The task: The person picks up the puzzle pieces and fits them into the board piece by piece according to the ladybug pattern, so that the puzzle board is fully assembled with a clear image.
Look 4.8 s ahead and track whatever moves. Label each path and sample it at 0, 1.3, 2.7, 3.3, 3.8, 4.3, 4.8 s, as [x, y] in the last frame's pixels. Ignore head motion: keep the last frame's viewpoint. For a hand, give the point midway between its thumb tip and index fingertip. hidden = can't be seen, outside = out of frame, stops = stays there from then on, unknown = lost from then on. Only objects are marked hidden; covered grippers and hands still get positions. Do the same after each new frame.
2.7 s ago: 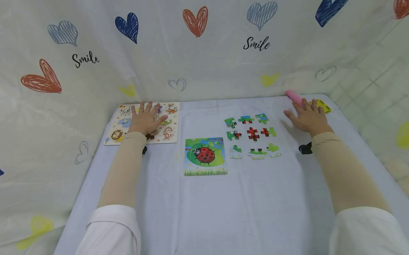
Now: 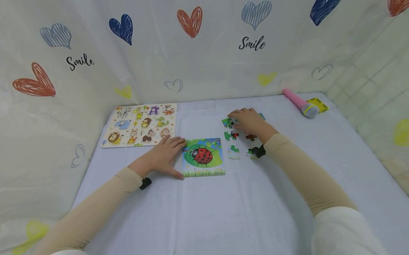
green leaf corner puzzle piece: [228, 123] [225, 125] [203, 143] [194, 145] [192, 146] stops
right hand: [237, 122] [232, 126] [211, 144] [205, 148] [203, 148] [201, 148] [199, 148]

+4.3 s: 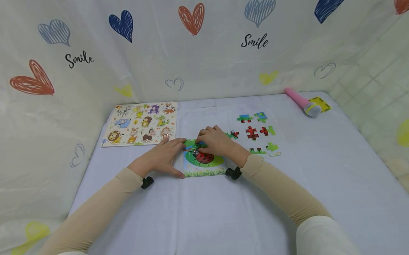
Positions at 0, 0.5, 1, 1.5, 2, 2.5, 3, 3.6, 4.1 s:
right hand: [202, 148] [200, 147] [202, 145] [210, 137] [224, 127] [241, 120] [248, 122] [249, 123] [245, 122]

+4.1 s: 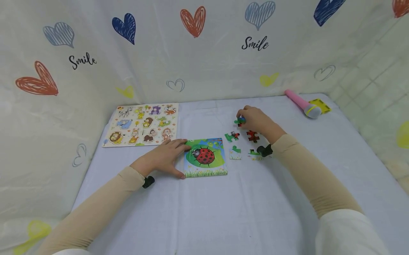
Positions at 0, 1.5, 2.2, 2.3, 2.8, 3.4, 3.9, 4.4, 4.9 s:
blue and green edge puzzle piece: [240, 121] [208, 142] [202, 143] stops
right hand: [245, 123] [212, 143] [205, 147] [205, 147] [205, 147] [208, 143] [227, 130] [250, 120] [264, 117]

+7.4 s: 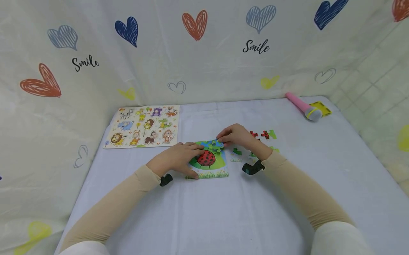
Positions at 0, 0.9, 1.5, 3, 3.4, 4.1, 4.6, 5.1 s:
ladybug head puzzle piece: hidden hidden hidden hidden [233, 138] [234, 138] [226, 139] [212, 148]
left hand: [207, 165] [214, 163] [215, 161] [197, 159] stops
right hand: [224, 139] [220, 145] [217, 150] [227, 143] [243, 136] [242, 139] [234, 142] [221, 151]

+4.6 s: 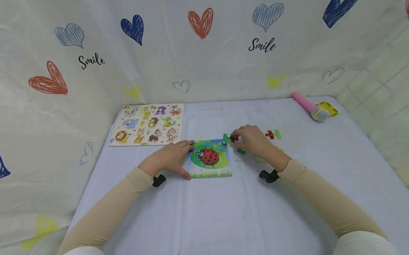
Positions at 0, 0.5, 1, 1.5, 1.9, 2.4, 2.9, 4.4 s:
ladybug head puzzle piece: [230, 139] [217, 148] [205, 153] [201, 157] stops
left hand: [198, 162] [198, 159] [198, 158] [200, 153] [199, 155] stops
right hand: [238, 142] [225, 151] [215, 156] [207, 160] [206, 160] [205, 160] [206, 159] [248, 141]

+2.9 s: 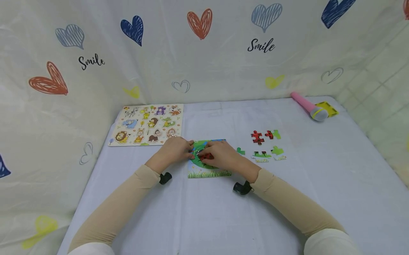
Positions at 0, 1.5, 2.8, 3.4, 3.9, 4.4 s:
red spotted puzzle piece: [258, 137] hidden [256, 137] [255, 135] [242, 140] [225, 149]
right hand: [206, 159] [247, 141] [262, 140] [262, 139] [248, 144] [232, 152]

